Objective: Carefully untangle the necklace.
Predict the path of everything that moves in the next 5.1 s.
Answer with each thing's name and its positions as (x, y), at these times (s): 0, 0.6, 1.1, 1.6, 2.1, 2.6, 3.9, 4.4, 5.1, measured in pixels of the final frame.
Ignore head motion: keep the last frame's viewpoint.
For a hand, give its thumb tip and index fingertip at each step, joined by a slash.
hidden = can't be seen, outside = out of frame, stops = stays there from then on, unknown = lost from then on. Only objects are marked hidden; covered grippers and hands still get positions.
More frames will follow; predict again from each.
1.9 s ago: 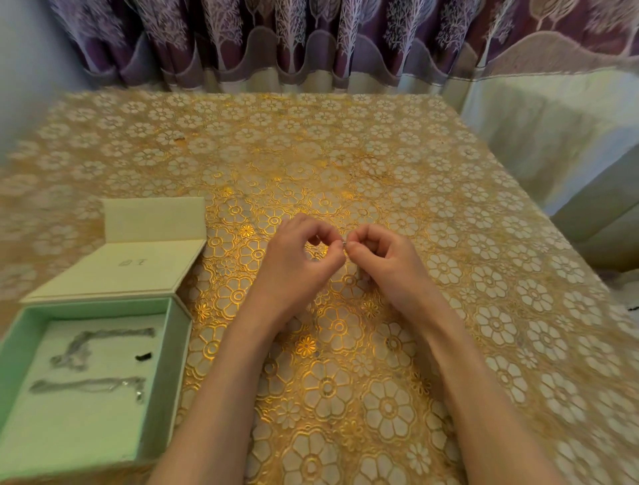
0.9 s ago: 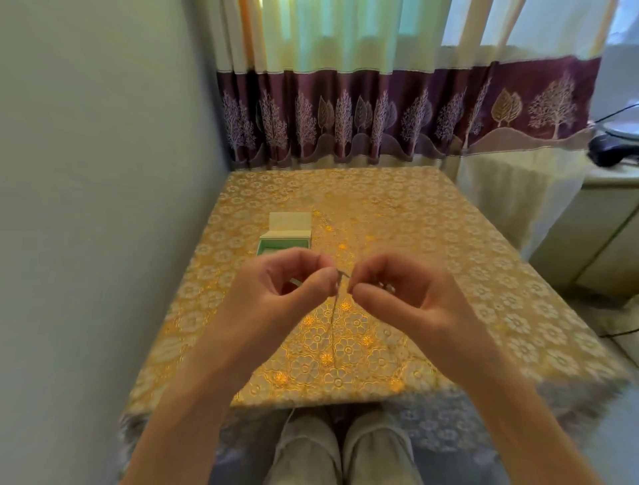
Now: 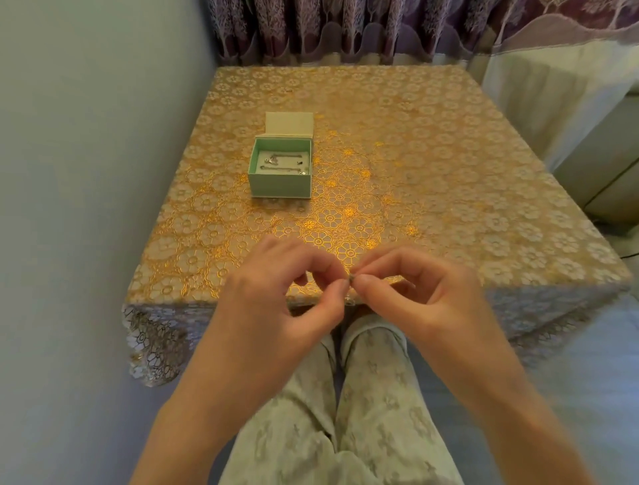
thin silver chain necklace: (350, 279) (349, 347) (346, 364) (345, 362) (345, 370) (346, 367) (348, 361) (352, 357) (344, 371)
left hand: (350, 282)/(355, 286) (349, 356)/(348, 359) (345, 366)/(345, 365) (347, 358)/(350, 357) (344, 369)/(343, 374) (345, 364)/(346, 371) (350, 362)/(350, 373) (350, 352)/(355, 353) (344, 372)/(344, 379)
right hand: (351, 281)/(345, 290) (348, 352)/(349, 356) (350, 372)/(347, 378) (349, 368)/(342, 372) (344, 371)/(343, 379) (344, 368)/(345, 376) (351, 360)/(348, 367) (356, 359)/(350, 368) (343, 372)/(343, 380)

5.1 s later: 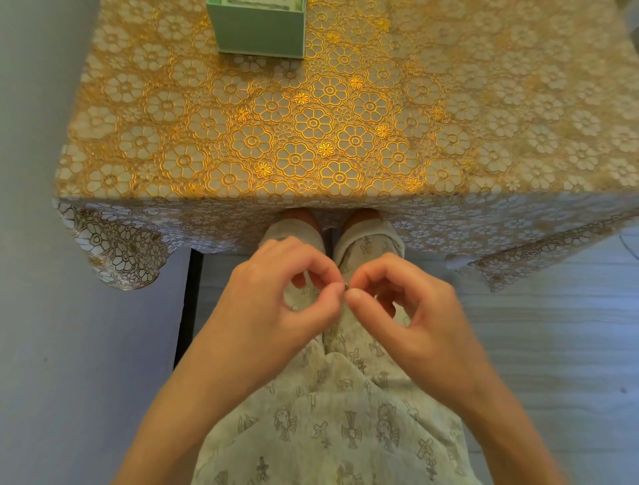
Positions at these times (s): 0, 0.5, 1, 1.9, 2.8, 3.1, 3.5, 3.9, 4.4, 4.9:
thin silver chain necklace: (345, 287) (349, 294) (343, 282) (345, 278) (345, 287) (345, 294) (356, 296) (357, 302) (347, 302) (347, 300)
left hand: (346, 290)/(345, 297) (353, 297)/(348, 300) (347, 285)/(347, 289) (339, 278)/(343, 283) (345, 275)/(346, 273) (340, 284)/(348, 280) (346, 297)/(358, 287) (361, 305)/(361, 305) (350, 302)/(351, 305) (348, 298)/(348, 301)
right hand: (345, 289)/(343, 297) (354, 290)/(351, 300) (352, 283)/(348, 288) (352, 286)/(355, 296) (358, 283)/(360, 288) (348, 286)/(356, 294) (361, 298)/(354, 281) (362, 303)/(357, 290) (344, 308)/(341, 308) (344, 298)/(345, 307)

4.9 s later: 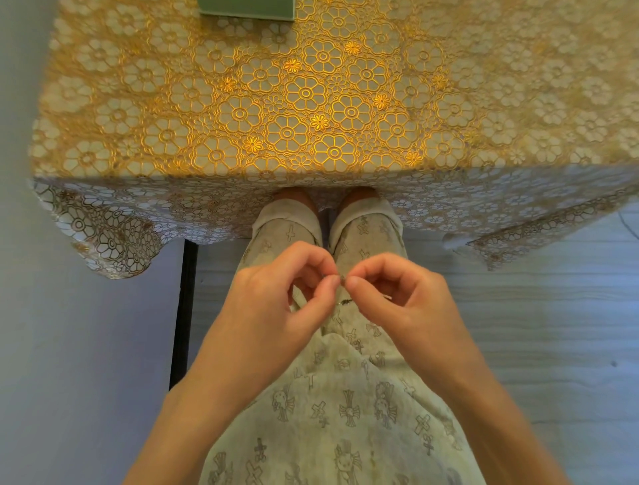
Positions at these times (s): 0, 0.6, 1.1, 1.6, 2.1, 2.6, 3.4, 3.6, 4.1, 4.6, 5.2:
thin silver chain necklace: (342, 281) (344, 286) (344, 283) (345, 287) (342, 291) (346, 306) (346, 307) (343, 308) (345, 305) (345, 308) (345, 297)
left hand: (344, 279)/(343, 282) (347, 287)/(350, 290) (344, 282)/(350, 284) (349, 284)/(350, 285) (339, 286)/(342, 289) (346, 284)/(346, 286) (347, 289)/(351, 294) (343, 295)/(345, 300) (345, 285)/(347, 293) (350, 283)/(348, 289) (341, 277)/(339, 287)
right hand: (340, 279)/(341, 288) (343, 287)/(344, 292) (339, 283)/(341, 293) (343, 288)/(342, 297) (338, 287)/(339, 292) (342, 276)/(345, 290) (342, 289)/(341, 294) (340, 293)/(339, 298) (343, 287)/(346, 295) (341, 282)/(345, 292) (344, 277)/(346, 286)

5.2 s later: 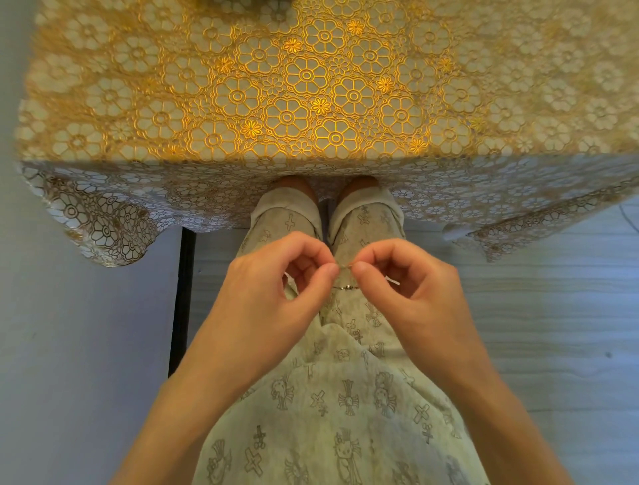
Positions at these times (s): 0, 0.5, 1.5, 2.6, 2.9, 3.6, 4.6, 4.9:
thin silver chain necklace: (346, 287) (350, 290) (346, 281) (347, 295) (348, 297) (340, 297) (345, 266) (340, 279)
left hand: (343, 266)/(340, 277) (361, 271)/(348, 279) (345, 273)/(341, 272) (346, 274)/(344, 271) (348, 277)/(348, 283) (357, 280)/(344, 288) (270, 232)/(287, 255) (338, 250)/(337, 290)
right hand: (346, 266)/(347, 276) (352, 267)/(351, 275) (351, 274)/(346, 280) (347, 277)/(343, 280) (343, 279)/(339, 282) (345, 276)/(346, 286) (366, 251)/(362, 254) (356, 241)/(354, 244)

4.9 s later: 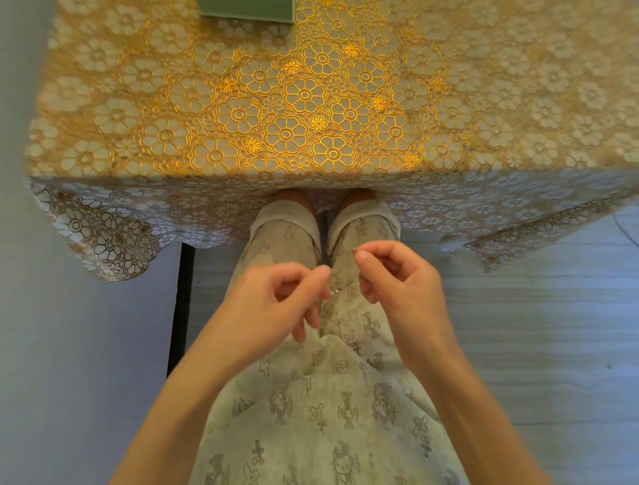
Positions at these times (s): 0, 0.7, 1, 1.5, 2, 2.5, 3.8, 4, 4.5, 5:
thin silver chain necklace: (337, 289) (345, 258) (346, 289) (354, 250) (379, 100) (377, 105) (349, 107) (345, 109) (389, 109) (378, 140)
left hand: (335, 261)/(334, 300) (346, 261)/(351, 267) (355, 257)/(351, 269) (352, 202)/(353, 211) (319, 34)/(326, 48) (262, 8)/(267, 12) (316, 96)/(318, 117) (325, 92)/(324, 107) (310, 72)/(318, 79) (337, 82)/(342, 68)
right hand: (353, 252)/(351, 255) (345, 261)/(344, 263) (348, 263)/(345, 266) (363, 216)/(354, 217) (401, 57)/(417, 53) (414, 66)/(398, 71) (411, 62)/(406, 69) (415, 64)/(412, 64) (434, 61)/(438, 61) (432, 67)/(446, 63)

